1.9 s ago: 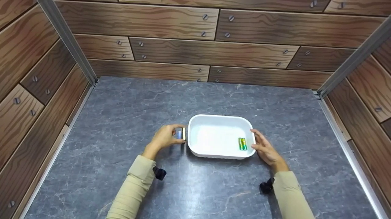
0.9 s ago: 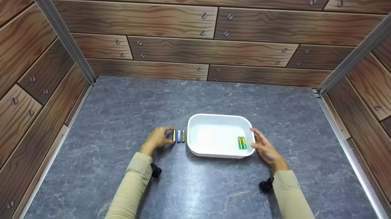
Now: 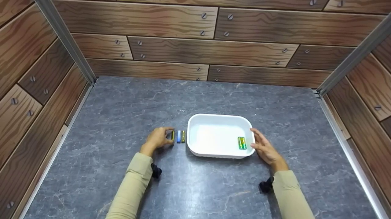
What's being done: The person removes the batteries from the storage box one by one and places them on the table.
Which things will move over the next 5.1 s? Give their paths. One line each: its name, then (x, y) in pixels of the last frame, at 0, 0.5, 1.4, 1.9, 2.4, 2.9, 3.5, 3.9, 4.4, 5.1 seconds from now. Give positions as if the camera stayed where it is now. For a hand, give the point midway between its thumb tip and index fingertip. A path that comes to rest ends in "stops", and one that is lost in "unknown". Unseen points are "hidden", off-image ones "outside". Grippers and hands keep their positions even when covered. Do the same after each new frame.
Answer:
left hand: (181, 137) (185, 133) (203, 133) (212, 135) (220, 138) (228, 140) (238, 143) (242, 143) (243, 145) (239, 146)

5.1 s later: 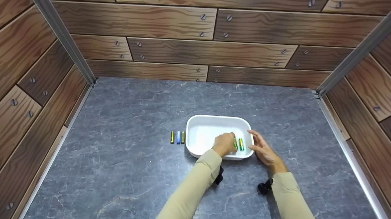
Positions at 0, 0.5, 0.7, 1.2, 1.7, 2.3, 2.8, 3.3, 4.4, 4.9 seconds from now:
green and yellow battery: (235, 144) (232, 142) (230, 141) (225, 138) (221, 136) (216, 134) (211, 133) (205, 132) (190, 131) (182, 132)
left hand: (239, 146) (236, 145) (235, 144) (231, 141) (227, 139) (222, 137) (218, 136) (211, 136) (197, 134) (190, 134)

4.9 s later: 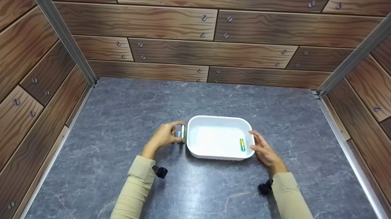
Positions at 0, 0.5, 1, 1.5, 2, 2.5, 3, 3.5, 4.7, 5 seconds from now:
green and yellow battery: (183, 132) (177, 133) (172, 134) (169, 135) stops
left hand: (191, 135) (184, 136) (179, 137) (176, 138) (175, 138) (176, 136) (181, 131) (195, 132) (229, 140) (236, 144)

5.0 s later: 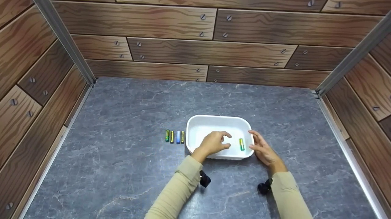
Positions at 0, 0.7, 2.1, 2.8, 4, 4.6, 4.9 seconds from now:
green and yellow battery: (241, 144) (241, 144) (242, 145) (241, 141) (232, 135) (224, 133) (220, 132)
left hand: (235, 143) (246, 148) (245, 148) (244, 145) (237, 137) (230, 136) (226, 135)

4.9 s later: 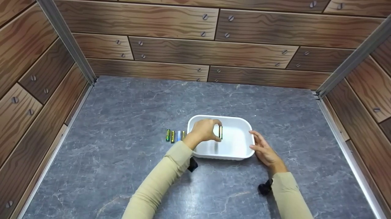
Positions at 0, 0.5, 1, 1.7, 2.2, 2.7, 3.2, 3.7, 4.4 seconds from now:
green and yellow battery: (221, 132) (215, 131) (206, 131) (193, 130) (186, 129) (178, 128) (170, 130) (165, 133) (164, 135)
left hand: (226, 136) (221, 134) (212, 135) (200, 134) (193, 132) (186, 131) (178, 133) (172, 136) (170, 138)

